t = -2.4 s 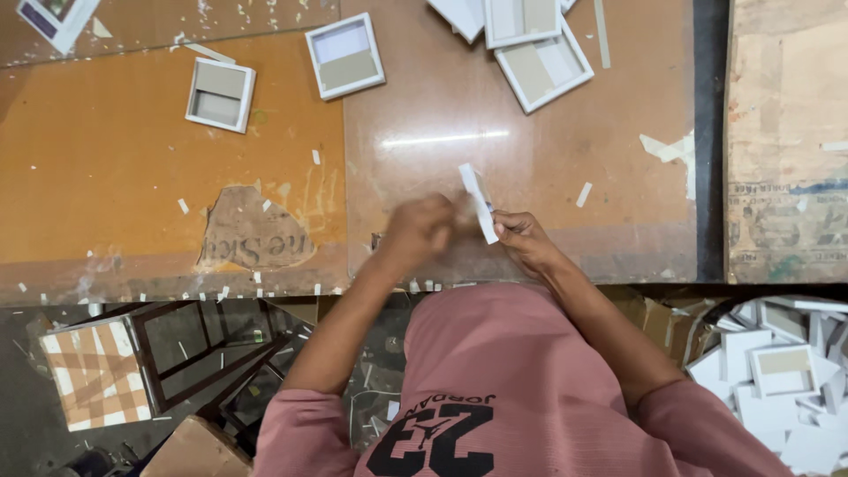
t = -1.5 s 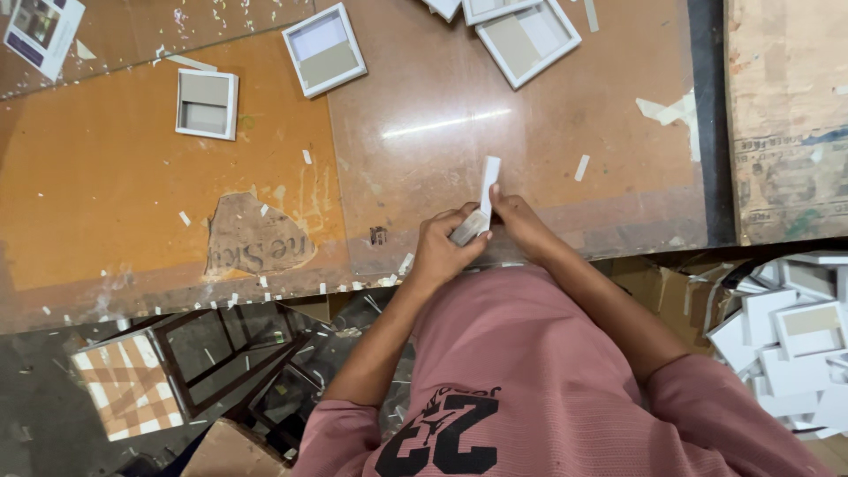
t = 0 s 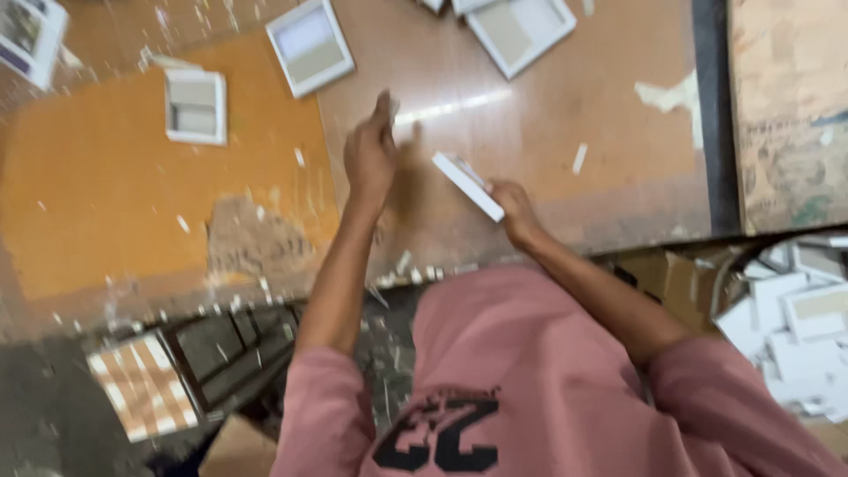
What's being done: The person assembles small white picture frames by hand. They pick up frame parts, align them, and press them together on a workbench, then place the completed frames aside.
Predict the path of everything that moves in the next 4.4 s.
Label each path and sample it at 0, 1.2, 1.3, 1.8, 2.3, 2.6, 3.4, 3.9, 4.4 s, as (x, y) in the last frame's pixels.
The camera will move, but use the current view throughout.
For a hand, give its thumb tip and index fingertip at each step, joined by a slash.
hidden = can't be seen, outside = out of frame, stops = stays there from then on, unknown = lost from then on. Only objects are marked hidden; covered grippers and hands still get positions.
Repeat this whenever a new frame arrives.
shallow white box frame: (468, 186) (486, 201) (491, 201) (459, 179) (464, 178) (467, 176) (495, 174) (491, 188) (489, 186)
flat beige smoothing stick: (392, 114) (446, 167) (444, 180) (447, 201) (424, 150) (404, 161) (444, 138) (459, 165) (461, 194)
left hand: (405, 129)/(399, 104) (424, 175)/(435, 141) (443, 211)/(449, 186) (446, 209)/(437, 182) (418, 166)/(424, 136) (398, 174)/(398, 152) (487, 146)/(495, 133) (460, 184)/(466, 163) (507, 197)/(513, 185)
right hand: (493, 190)/(493, 205) (484, 180)/(465, 174) (487, 179)/(466, 174) (474, 225)/(465, 205) (473, 216)/(467, 209) (496, 203)/(488, 197) (481, 216)/(538, 153) (486, 222)/(533, 155) (489, 220)/(539, 147)

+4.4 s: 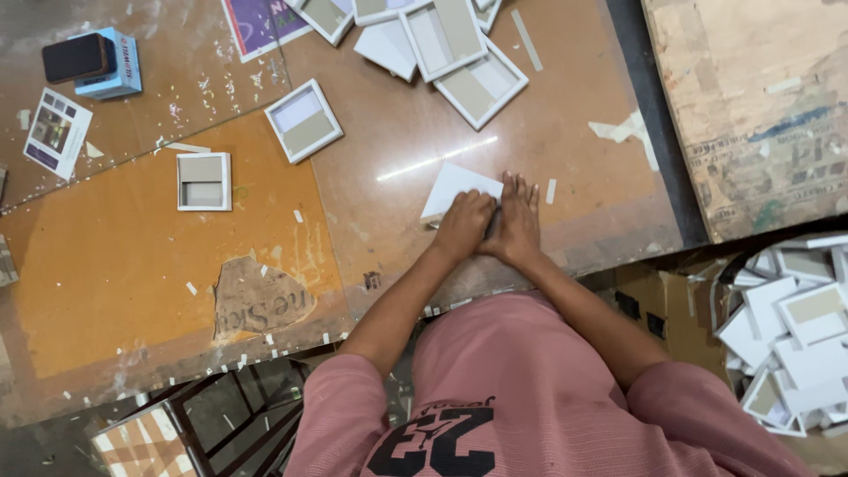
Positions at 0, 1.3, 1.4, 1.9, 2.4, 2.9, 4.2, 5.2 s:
shallow white box frame: (460, 196) (735, 250) (795, 322) stops
shallow white box frame: (481, 83) (481, 83) (481, 83) (491, 99) (481, 191) (474, 185) (477, 206) (448, 209)
flat beige smoothing stick: (444, 220) (396, 281) (393, 278) (403, 277) (470, 228) (459, 212) (443, 190) (460, 224)
left hand: (487, 219)/(492, 209) (413, 281)/(416, 264) (414, 278)/(415, 261) (414, 276)/(412, 255) (483, 220)/(502, 193) (448, 225)/(457, 207) (454, 198)/(442, 159) (448, 231)/(464, 202)
right hand: (473, 243)/(512, 172) (694, 293)/(801, 268) (753, 296)/outside (474, 138)/(495, 94) (496, 182)/(488, 197) (482, 199)/(470, 190) (477, 197)/(462, 201) (480, 203)/(468, 223)

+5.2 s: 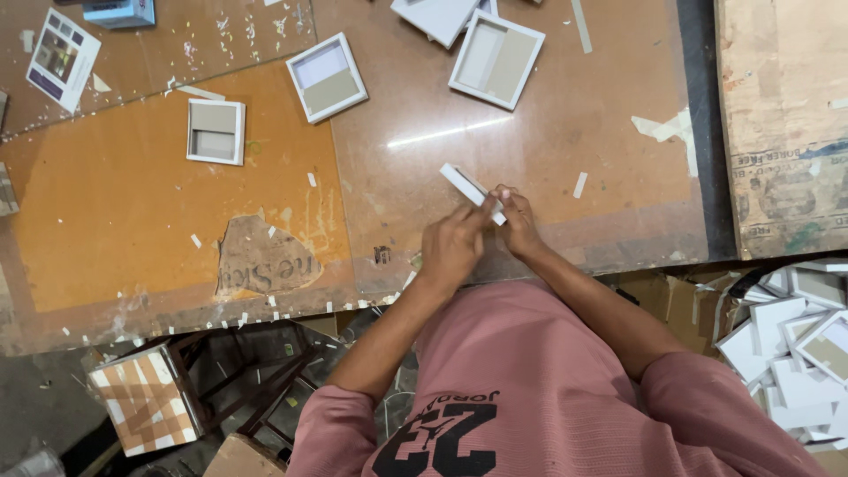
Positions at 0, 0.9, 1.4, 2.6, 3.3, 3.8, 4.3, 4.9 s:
shallow white box frame: (473, 193) (474, 199) (494, 190) (491, 188) (491, 185) (483, 192) (494, 175) (494, 200)
flat beige smoothing stick: (482, 209) (429, 201) (459, 226) (471, 177) (500, 227) (444, 157) (445, 212) (478, 211)
left hand: (469, 216)/(489, 187) (449, 208)/(417, 165) (480, 223)/(472, 218) (477, 184)/(475, 179) (494, 233)/(489, 228) (446, 162)/(441, 165) (456, 205)/(457, 215) (507, 223)/(488, 194)
right hand: (505, 189)/(488, 208) (479, 233)/(488, 232) (495, 230)/(482, 217) (518, 189)/(496, 194) (522, 187)/(498, 205) (510, 193)/(488, 199) (495, 219)/(496, 218) (510, 205)/(494, 197)

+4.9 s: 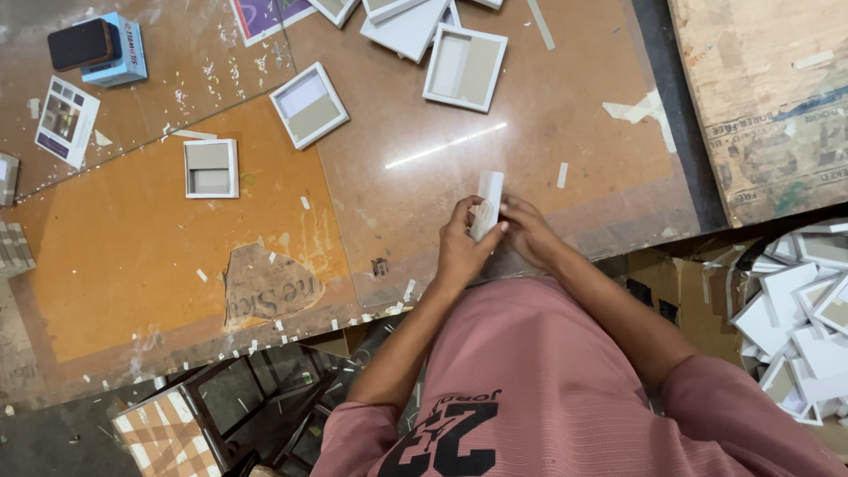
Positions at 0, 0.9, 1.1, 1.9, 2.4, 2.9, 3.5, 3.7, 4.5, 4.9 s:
shallow white box frame: (488, 204) (492, 217) (494, 212) (518, 199) (511, 195) (504, 179) (505, 176) (504, 171) (545, 196) (526, 189)
flat beige smoothing stick: (472, 216) (466, 188) (495, 245) (438, 178) (452, 233) (463, 204) (436, 191) (509, 257) (483, 166) (470, 259)
left hand: (501, 224)/(480, 198) (463, 189)/(460, 182) (483, 251)/(485, 240) (463, 187)/(472, 177) (448, 236)/(456, 218) (470, 215)/(464, 207) (444, 203)/(443, 190) (503, 254)/(510, 250) (535, 172)/(540, 162) (509, 258)/(513, 252)
right hand: (503, 207)/(488, 201) (494, 197)/(484, 205) (500, 196)/(485, 202) (499, 203)/(502, 199) (501, 190)/(506, 191) (507, 167)/(500, 171) (509, 162)/(504, 166) (514, 152)/(508, 162) (555, 240)/(567, 159) (531, 230)/(563, 155)

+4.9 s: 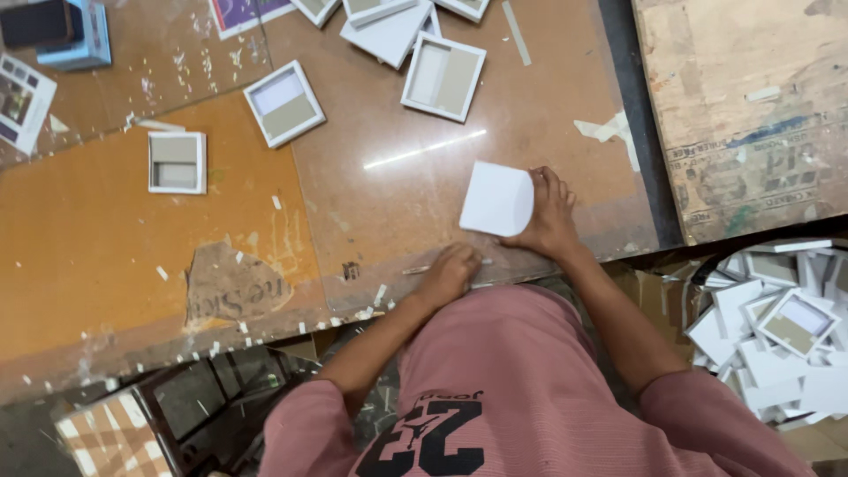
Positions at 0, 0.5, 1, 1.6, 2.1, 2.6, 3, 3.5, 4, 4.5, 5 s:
shallow white box frame: (497, 200) (486, 205) (482, 207) (484, 200) (492, 193) (486, 203) (547, 210) (769, 385) stops
shallow white box frame: (444, 77) (444, 77) (444, 77) (444, 77) (444, 77) (444, 77) (444, 77) (444, 77) (478, 164) (465, 228) (459, 239)
flat beige smoothing stick: (440, 266) (487, 178) (488, 183) (452, 247) (499, 236) (472, 194) (473, 260) (410, 270) (402, 233) (447, 225) (403, 193)
left hand: (477, 267)/(482, 261) (504, 190)/(503, 180) (502, 211)/(509, 197) (476, 252)/(482, 249) (499, 253)/(502, 245) (521, 197)/(522, 195) (479, 272)/(486, 263) (438, 270)/(434, 249) (408, 245)/(400, 224) (442, 244)/(457, 214) (402, 207)/(408, 190)
right hand: (501, 240)/(533, 168) (492, 252)/(535, 179) (493, 253)/(533, 175) (497, 248)/(520, 179) (510, 232)/(535, 184) (488, 252)/(546, 180) (539, 263)/(588, 219) (612, 245)/(652, 216) (444, 174)/(453, 162) (472, 206)/(456, 206) (469, 235)/(459, 219)

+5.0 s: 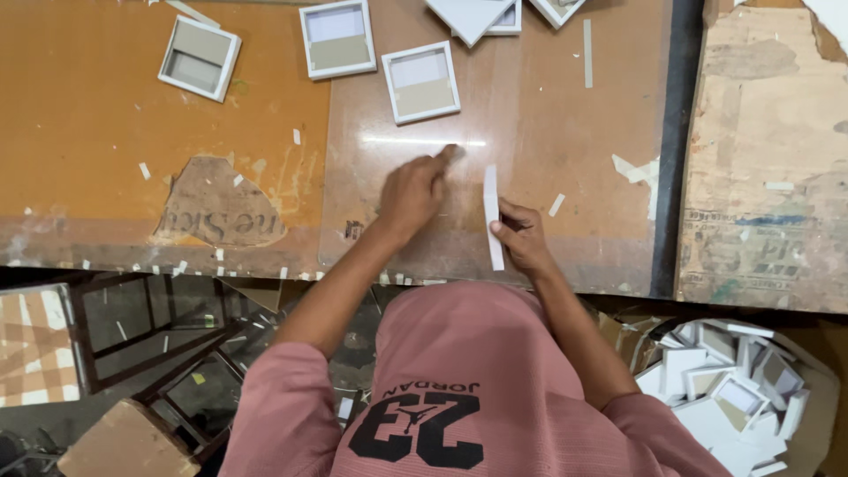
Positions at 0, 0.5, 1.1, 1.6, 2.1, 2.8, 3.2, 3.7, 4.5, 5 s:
shallow white box frame: (493, 217) (476, 174) (477, 182) (480, 177) (486, 186) (489, 180) (488, 177) (481, 201) (487, 215) (490, 202)
flat beige smoothing stick: (448, 156) (481, 209) (476, 186) (488, 221) (478, 160) (450, 196) (475, 205) (457, 157) (470, 225) (504, 223)
left hand: (442, 169)/(453, 154) (483, 221)/(503, 187) (470, 195)/(479, 173) (465, 235)/(494, 208) (465, 184)/(485, 157) (453, 210)/(445, 177) (470, 211)/(475, 181) (455, 184)/(460, 146) (486, 228)/(477, 192) (487, 233)/(508, 206)
right hand: (496, 217)/(487, 199) (498, 207)/(491, 199) (475, 220)/(472, 204) (493, 198)/(482, 196) (493, 205)/(480, 203) (479, 222)/(477, 214) (483, 223)/(478, 210) (478, 226)/(485, 225) (478, 262)/(473, 206) (497, 201)/(480, 186)

